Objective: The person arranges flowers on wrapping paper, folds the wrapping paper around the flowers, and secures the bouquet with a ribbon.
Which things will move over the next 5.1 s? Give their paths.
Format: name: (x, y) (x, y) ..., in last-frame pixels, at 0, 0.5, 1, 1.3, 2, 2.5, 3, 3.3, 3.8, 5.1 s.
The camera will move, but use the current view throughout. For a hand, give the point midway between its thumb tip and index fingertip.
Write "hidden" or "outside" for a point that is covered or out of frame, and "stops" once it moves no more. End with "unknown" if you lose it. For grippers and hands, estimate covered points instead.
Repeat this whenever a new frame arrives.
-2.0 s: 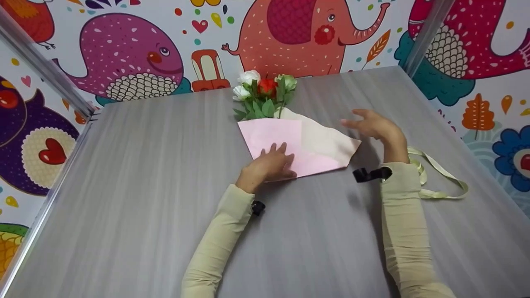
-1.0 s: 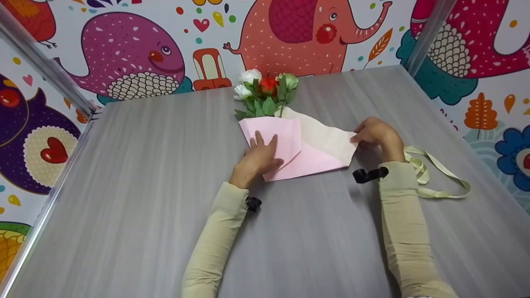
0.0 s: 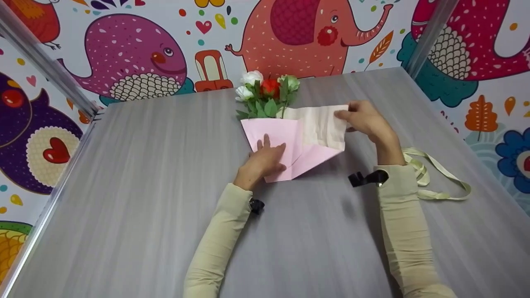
left hand: (285, 158) (284, 159) (273, 147) (271, 145) (289, 147) (263, 148) (266, 150) (280, 153) (280, 155) (282, 159)
right hand: (336, 116) (317, 106) (302, 108) (293, 110) (283, 113) (279, 134) (272, 152) (272, 157) (276, 159) (285, 153)

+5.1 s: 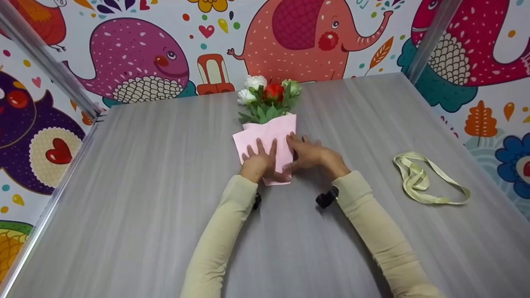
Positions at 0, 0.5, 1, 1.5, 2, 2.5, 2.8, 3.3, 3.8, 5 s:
left hand: (282, 162) (283, 164) (284, 164) (280, 159) (268, 152) (264, 149) (264, 149) (264, 148) (270, 149) (293, 148)
right hand: (285, 156) (287, 154) (289, 150) (289, 145) stops

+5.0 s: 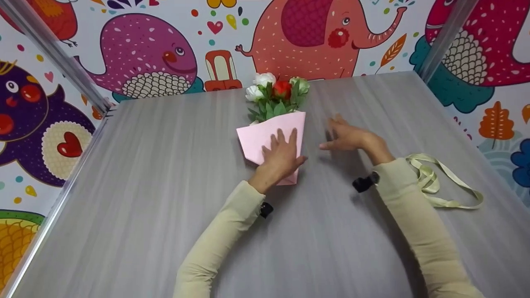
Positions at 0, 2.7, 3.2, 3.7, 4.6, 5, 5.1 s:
flower bouquet in pink wrapping paper: (276, 134) (212, 140) (182, 142) stops
pale yellow satin ribbon: (437, 182) hidden hidden (419, 174) (366, 164) (348, 162) (345, 163)
left hand: (300, 147) (230, 152) (198, 155) (198, 152) (268, 147) (303, 150) (311, 151)

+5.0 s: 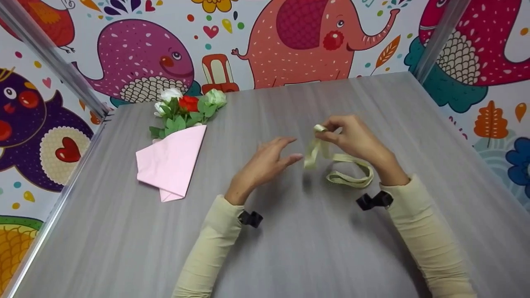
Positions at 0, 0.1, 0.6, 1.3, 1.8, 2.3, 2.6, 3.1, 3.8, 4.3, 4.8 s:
pale yellow satin ribbon: (343, 163) (340, 163) (338, 166) (348, 160) (327, 140) (313, 145) (297, 150) (279, 159) (263, 166) (264, 171) (264, 181)
left hand: (298, 151) (307, 153) (289, 147) (245, 142) (231, 153) (211, 165) (191, 166) (168, 173) (138, 189) (137, 198) (130, 207)
right hand: (316, 141) (310, 144) (304, 150) (317, 141) (327, 145) (332, 148) (339, 150) (348, 160) (355, 158) (367, 157) (386, 165)

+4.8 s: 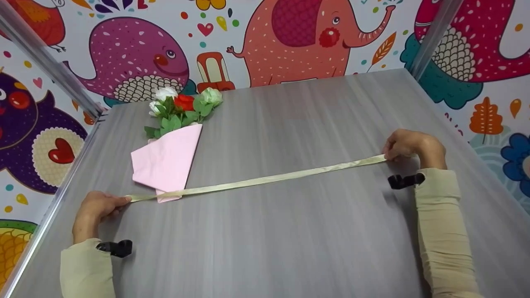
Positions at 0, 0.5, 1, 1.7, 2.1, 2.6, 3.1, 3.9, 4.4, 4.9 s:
left hand: (126, 209) (123, 202) (132, 184) (159, 175) (156, 166) (160, 170) (163, 168) (166, 165) (161, 161) (170, 162)
right hand: (383, 163) (376, 150) (311, 160) (239, 159) (212, 163) (189, 169) (180, 160) (176, 163) (177, 168) (184, 172)

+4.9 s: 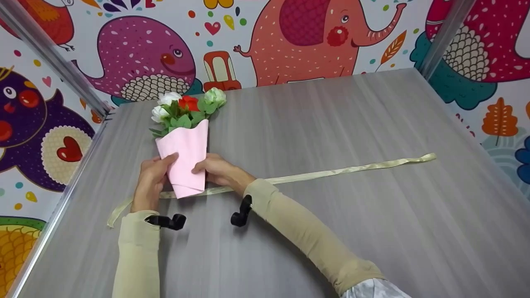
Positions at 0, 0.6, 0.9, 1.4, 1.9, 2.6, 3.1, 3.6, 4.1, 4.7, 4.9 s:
flower bouquet in pink wrapping paper: (186, 143) (191, 142) (197, 133) (224, 118) (259, 121) (286, 139) (290, 155) (290, 161) stops
left hand: (176, 161) (181, 162) (186, 154) (213, 141) (242, 139) (271, 152) (274, 167) (272, 174) (259, 168) (250, 186) (245, 190)
right hand: (190, 171) (197, 160) (207, 154) (231, 128) (265, 126) (293, 145) (296, 160) (297, 168) (314, 158) (354, 173) (360, 174)

